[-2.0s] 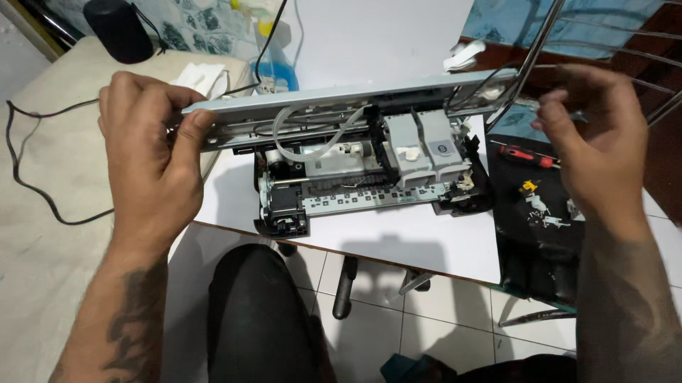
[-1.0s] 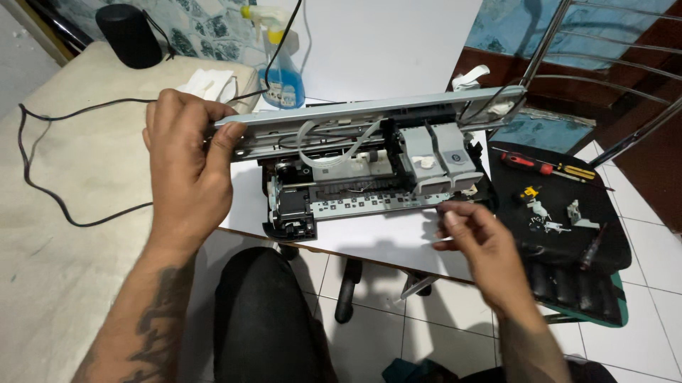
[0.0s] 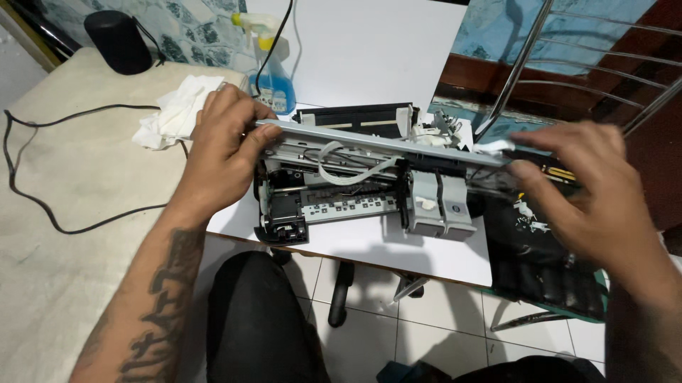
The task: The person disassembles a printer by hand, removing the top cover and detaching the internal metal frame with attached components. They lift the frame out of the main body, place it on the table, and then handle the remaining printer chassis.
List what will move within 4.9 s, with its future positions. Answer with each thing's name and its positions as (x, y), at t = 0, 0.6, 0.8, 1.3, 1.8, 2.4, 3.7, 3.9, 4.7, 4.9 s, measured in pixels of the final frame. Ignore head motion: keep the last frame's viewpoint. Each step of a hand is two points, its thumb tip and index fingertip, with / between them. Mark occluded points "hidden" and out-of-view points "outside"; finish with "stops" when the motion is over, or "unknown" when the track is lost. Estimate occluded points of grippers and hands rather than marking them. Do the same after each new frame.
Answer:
grey metal printer frame with cartridge carriage: (384, 160) (391, 155) (397, 132) (376, 114) (371, 114) (352, 118) (398, 165) (412, 172) (410, 178) (413, 178)
black printer chassis: (357, 191) (357, 191) (357, 191) (357, 191) (357, 191) (353, 178) stops
left hand: (276, 126)/(273, 120) (278, 117)/(275, 111) (260, 100)/(259, 98) (242, 85)/(238, 86) (237, 88)/(235, 89) (225, 95)/(224, 91) (301, 94)/(302, 98) (319, 97)/(316, 101) (340, 103)/(333, 99) (347, 97)/(339, 93)
right hand: (517, 173)/(516, 140) (603, 126)/(592, 115) (575, 160)/(584, 162) (359, 185)/(360, 188) (361, 187)/(359, 178) (434, 196)/(421, 178) (509, 147)/(499, 134) (441, 170)/(440, 160) (407, 167)/(423, 167) (410, 159)/(426, 169)

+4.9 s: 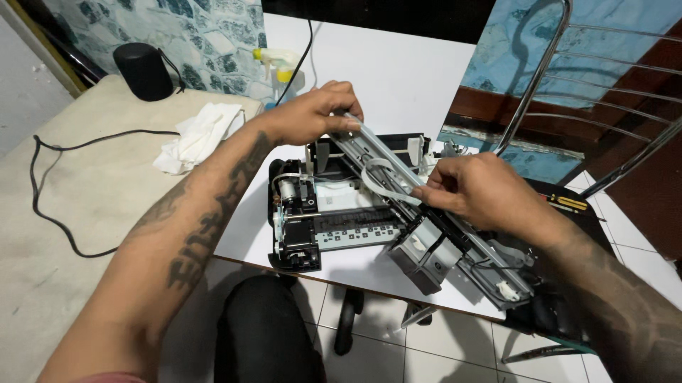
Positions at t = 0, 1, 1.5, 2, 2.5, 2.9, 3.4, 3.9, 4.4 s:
grey metal printer frame with cartridge carriage: (424, 207) (426, 196) (421, 187) (406, 180) (397, 184) (398, 181) (402, 176) (398, 175) (405, 156)
left hand: (360, 129)/(352, 125) (413, 116)/(392, 97) (387, 266)/(354, 232) (407, 279)/(379, 245) (384, 259)/(368, 235) (383, 240)/(366, 242) (371, 231)/(363, 249) (362, 222)/(357, 225) (345, 211)/(338, 217)
right hand: (421, 190)/(436, 200) (420, 167)/(438, 176) (418, 159)/(444, 184) (398, 149)/(431, 168) (391, 153)/(427, 156) (392, 156)/(426, 160) (391, 152)/(428, 161) (403, 144)/(424, 161) (439, 199)/(440, 211)

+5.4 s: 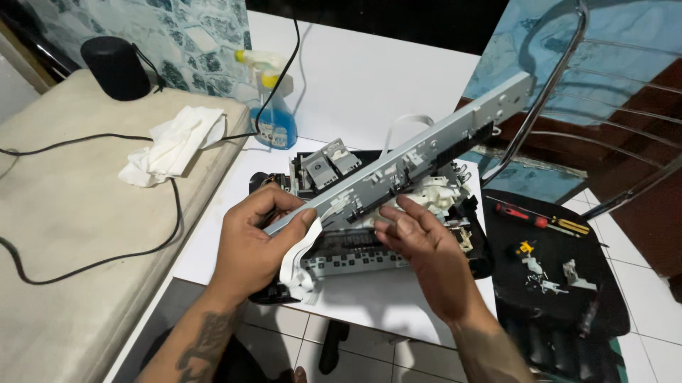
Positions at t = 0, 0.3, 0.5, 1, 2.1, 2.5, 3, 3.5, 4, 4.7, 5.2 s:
grey metal printer frame with cartridge carriage: (405, 165) (409, 173) (415, 173) (418, 178) (416, 181) (415, 181) (412, 183) (406, 188) stops
long black plastic strip: (426, 176) (430, 182) (433, 183) (435, 189) (432, 189) (430, 191) (421, 197) (414, 204) (419, 210) stops
left hand: (307, 211)/(301, 217) (315, 219)/(308, 223) (318, 219)/(311, 225) (322, 224)/(313, 229) (325, 227)/(319, 230) (326, 228)/(319, 231) (322, 227)/(317, 231) (318, 230)/(312, 234) stops
right hand: (403, 219)/(395, 200) (401, 234)/(401, 211) (394, 235)/(393, 215) (394, 222)/(384, 223) (393, 221)/(392, 231) (391, 221)/(390, 228) (385, 222)/(384, 230) (374, 229)/(373, 233) (378, 232)/(373, 231) (375, 235)/(372, 228) (373, 235)/(366, 223)

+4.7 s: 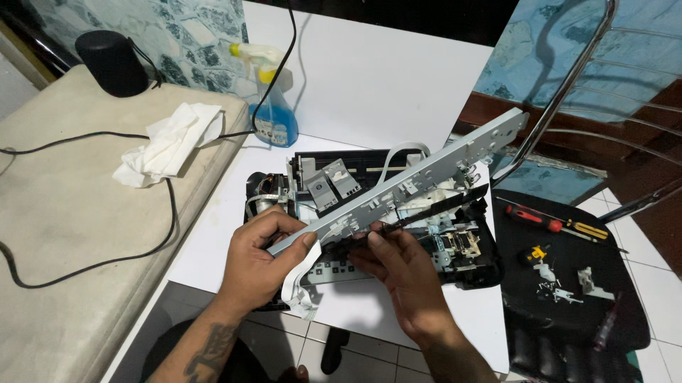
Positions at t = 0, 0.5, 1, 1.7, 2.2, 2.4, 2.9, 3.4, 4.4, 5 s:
grey metal printer frame with cartridge carriage: (403, 186) (404, 190) (399, 187) (391, 182) (388, 176) (390, 179) (393, 181) (387, 174) (380, 174) (399, 189)
long black plastic strip: (421, 216) (419, 216) (418, 217) (445, 222) (529, 231) (556, 235) (616, 262) (640, 254) (638, 235) (671, 253)
left hand: (310, 234)/(305, 240) (311, 236)/(305, 243) (308, 234)/(303, 240) (305, 232)/(299, 235) (302, 226)/(297, 229) (304, 226)/(300, 229) (306, 227)/(299, 231) (298, 224)/(292, 228) (293, 222)/(288, 222) (318, 222)/(307, 227)
right hand: (375, 239)/(372, 230) (373, 238)/(366, 225) (376, 238)/(364, 229) (398, 241)/(413, 251) (480, 236)/(474, 221) (509, 238)/(501, 223) (564, 263)/(554, 250) (587, 247)/(576, 253) (585, 225)/(563, 225) (609, 250)/(596, 256)

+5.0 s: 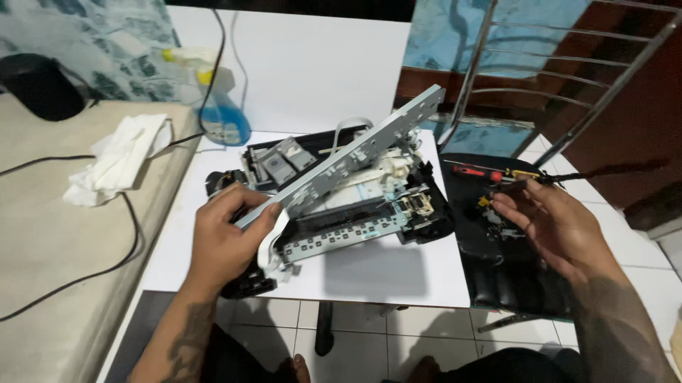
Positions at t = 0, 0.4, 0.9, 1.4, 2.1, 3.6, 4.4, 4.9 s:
grey metal printer frame with cartridge carriage: (343, 162) (330, 150) (325, 152) (324, 156) (324, 159) (320, 148) (315, 131) (305, 135)
long black plastic strip: (575, 177) (523, 154) (47, 147) outside (31, 265) (71, 282) (78, 286) (65, 291)
left hand: (274, 204)/(266, 211) (276, 192)/(268, 195) (283, 193)/(274, 194) (285, 199)/(276, 195) (283, 203)/(279, 198) (264, 198)/(256, 199) (251, 191)/(247, 195) (245, 195)/(238, 197)
right hand: (531, 185)/(523, 192) (501, 164)/(491, 161) outside outside outside outside/(51, 315) outside/(74, 311) outside/(68, 319)

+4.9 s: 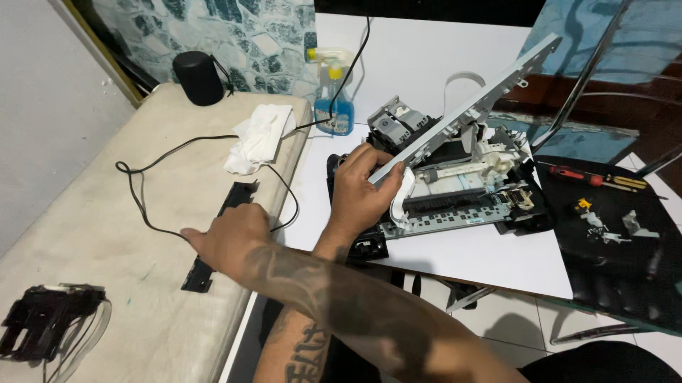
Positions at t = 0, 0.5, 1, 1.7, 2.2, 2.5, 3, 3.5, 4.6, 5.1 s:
grey metal printer frame with cartridge carriage: (466, 113) (459, 105) (443, 101) (449, 115) (449, 118) (454, 119) (455, 117) (463, 122) (504, 113) (523, 102)
left hand: (400, 162)/(393, 164) (389, 154)/(381, 160) (375, 156)/(368, 157) (376, 168)/(369, 169) (379, 169)/(369, 174) (380, 171)/(373, 177) (383, 168)/(377, 170) (388, 174)/(378, 179) (413, 154)/(403, 159) (418, 130)/(411, 134)
right hand: (194, 240)/(234, 254) (445, 221)/(473, 246) (413, 197)/(415, 185) (573, 169)/(586, 172) (608, 190)/(633, 198) (506, 189)/(510, 186) (495, 191)/(498, 189) (623, 194)/(636, 199) (615, 165)/(586, 161) outside

